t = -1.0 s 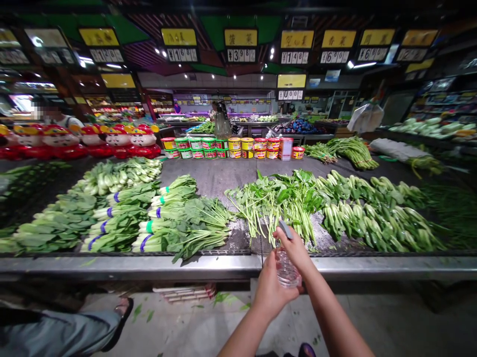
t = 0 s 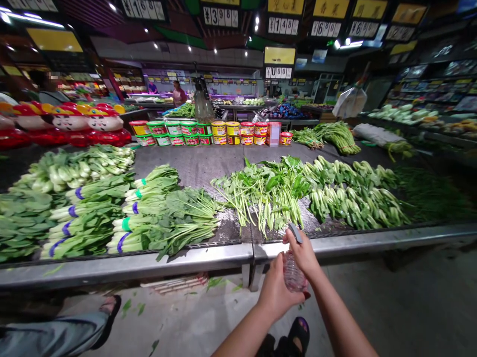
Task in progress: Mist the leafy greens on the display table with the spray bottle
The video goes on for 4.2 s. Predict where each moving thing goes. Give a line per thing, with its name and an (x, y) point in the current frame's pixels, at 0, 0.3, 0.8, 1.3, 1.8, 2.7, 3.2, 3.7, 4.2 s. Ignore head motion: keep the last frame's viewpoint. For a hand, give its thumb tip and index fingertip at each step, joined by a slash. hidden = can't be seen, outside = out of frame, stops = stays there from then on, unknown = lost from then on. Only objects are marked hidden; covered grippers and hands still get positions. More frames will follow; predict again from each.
clear plastic spray bottle: (294, 267) (299, 267) (315, 260) (325, 245) (332, 224) (348, 212) (358, 201) (354, 199) (358, 194)
left hand: (307, 298)/(290, 258) (312, 300)/(292, 257) (328, 289)/(308, 248) (341, 271)/(320, 238) (347, 246)/(324, 216) (363, 232)/(339, 206) (375, 218)/(350, 197) (370, 214)/(347, 194) (371, 212)/(350, 191)
right hand: (288, 231)/(285, 240) (294, 232)/(291, 240) (312, 226)/(305, 227) (318, 213)/(315, 221) (326, 194)/(318, 197) (340, 188)/(332, 186) (349, 176)/(342, 184) (346, 173)/(338, 179) (352, 168)/(347, 178)

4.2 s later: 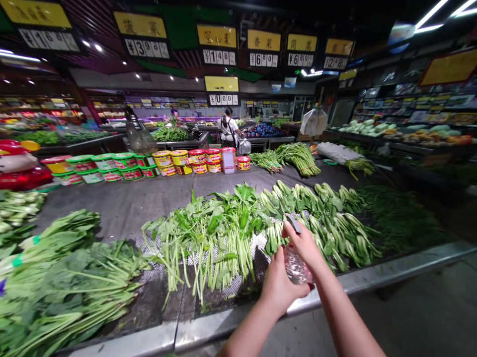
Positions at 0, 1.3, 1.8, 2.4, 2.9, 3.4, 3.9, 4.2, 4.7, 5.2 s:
clear plastic spray bottle: (296, 260) (305, 256) (316, 256) (307, 282) (309, 296) (321, 306) (325, 307) (319, 312) (329, 316) (340, 298)
right hand: (285, 222)/(285, 233) (296, 220)/(294, 228) (307, 219)/(305, 228) (297, 242)/(293, 249) (300, 254)/(295, 253) (312, 259)/(308, 268) (320, 260)/(315, 268) (314, 264)/(311, 277) (327, 268)/(323, 278) (333, 255)/(329, 259)

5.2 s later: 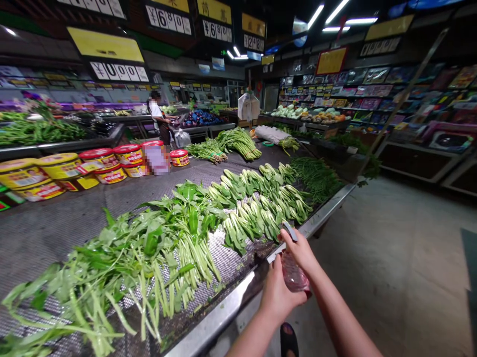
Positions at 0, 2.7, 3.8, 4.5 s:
clear plastic spray bottle: (293, 267) (275, 213) (303, 217) (300, 210)
left hand: (306, 297)/(288, 260) (290, 229)/(272, 210) (320, 230)/(295, 211) unknown
right hand: (282, 232)/(280, 236) (265, 188)/(261, 195) (290, 194)/(284, 195) (289, 188)/(285, 192)

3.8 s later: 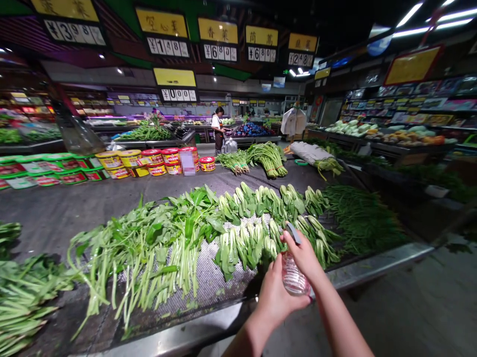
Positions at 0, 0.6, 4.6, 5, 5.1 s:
clear plastic spray bottle: (294, 270) (295, 259) (370, 226) (373, 228) (375, 230)
right hand: (285, 233)/(282, 230) (288, 224)/(286, 227) (358, 199)/(348, 205) (361, 201)/(353, 209) (362, 203)/(353, 208)

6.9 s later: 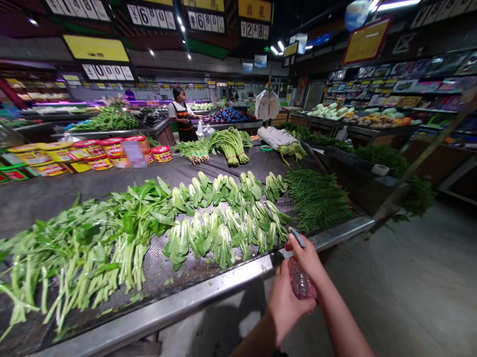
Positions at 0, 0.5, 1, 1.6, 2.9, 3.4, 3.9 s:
clear plastic spray bottle: (300, 274) (301, 301) (309, 326) (319, 307) (298, 303) (292, 303) (282, 276)
left hand: (315, 308)/(297, 266) (320, 345)/(295, 284) outside/(308, 317) (339, 355)/(317, 299) (319, 347)/(295, 291) (314, 345)/(288, 292) (303, 309)/(279, 263)
right hand: (290, 236)/(288, 244) (291, 256)/(286, 256) (296, 270)/(296, 284) (308, 255)/(307, 270) (284, 254)/(282, 261) (274, 256)/(274, 264) (269, 238)/(267, 234)

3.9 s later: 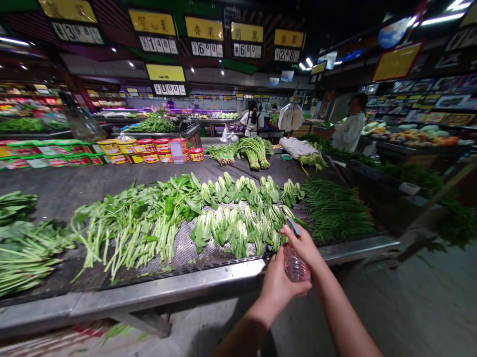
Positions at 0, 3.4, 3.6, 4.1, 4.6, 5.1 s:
clear plastic spray bottle: (294, 261) (262, 280) (269, 289) (275, 298) (272, 311) (261, 308)
left hand: (311, 289)/(292, 251) (275, 316)/(264, 272) (280, 328)/(269, 281) (284, 342)/(274, 289) (284, 354)/(273, 303) (270, 352)/(261, 298)
right hand: (285, 228)/(283, 226) (256, 241)/(254, 240) (263, 246)/(261, 252) (271, 252)/(269, 261) (269, 261)/(267, 271) (256, 261)/(255, 268)

